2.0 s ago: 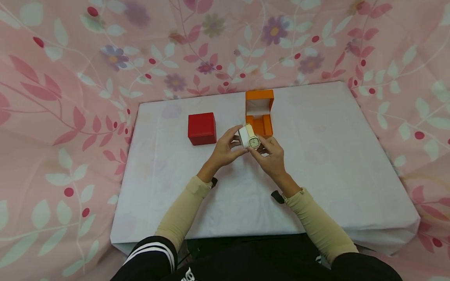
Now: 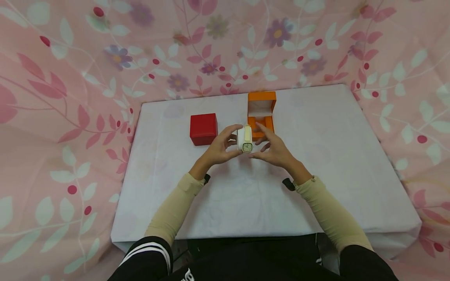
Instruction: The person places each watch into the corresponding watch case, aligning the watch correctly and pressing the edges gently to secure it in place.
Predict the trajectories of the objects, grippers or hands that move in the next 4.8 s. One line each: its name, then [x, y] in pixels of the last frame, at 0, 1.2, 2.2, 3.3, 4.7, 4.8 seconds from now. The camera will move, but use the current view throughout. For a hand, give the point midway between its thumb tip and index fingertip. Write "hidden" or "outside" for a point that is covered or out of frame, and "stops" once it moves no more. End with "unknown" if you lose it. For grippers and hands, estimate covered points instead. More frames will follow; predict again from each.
left hand: [241, 140] [242, 143] [241, 146] [242, 146] [243, 149] [243, 149]
right hand: [252, 140] [248, 143] [246, 147] stops

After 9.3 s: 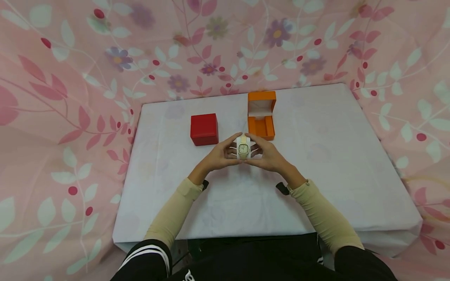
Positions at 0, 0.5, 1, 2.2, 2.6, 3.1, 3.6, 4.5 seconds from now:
cream watch on white cushion: [243, 148] [243, 147] [243, 147] [244, 148] [246, 147] [252, 141] [258, 132] [261, 124]
left hand: [240, 147] [239, 146] [240, 147] [242, 149] [243, 148] [249, 142] [255, 132] [259, 124]
right hand: [244, 149] [247, 142] [245, 147] [246, 149] [247, 149] [254, 142] [259, 132] [262, 124]

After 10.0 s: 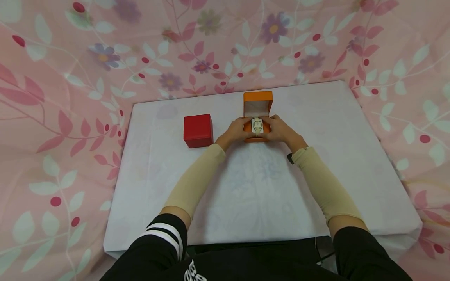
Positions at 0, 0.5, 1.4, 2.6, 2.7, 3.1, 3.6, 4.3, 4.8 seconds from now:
left hand: [254, 125] [255, 126] [254, 125] [246, 87] [247, 88] [249, 93] [249, 97] [250, 102] [250, 105]
right hand: [256, 126] [257, 126] [257, 125] [273, 87] [270, 88] [265, 91] [266, 95] [267, 100] [267, 103]

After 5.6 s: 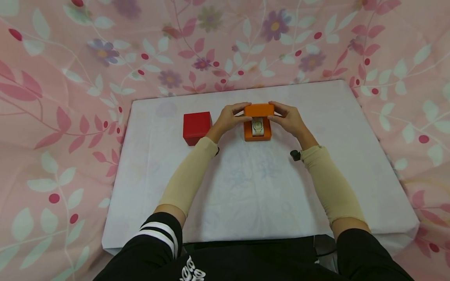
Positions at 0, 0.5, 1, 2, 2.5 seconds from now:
left hand: [249, 110] [249, 114] [248, 119] [249, 125] [249, 126]
right hand: [268, 109] [268, 113] [268, 119] [267, 123] [268, 125]

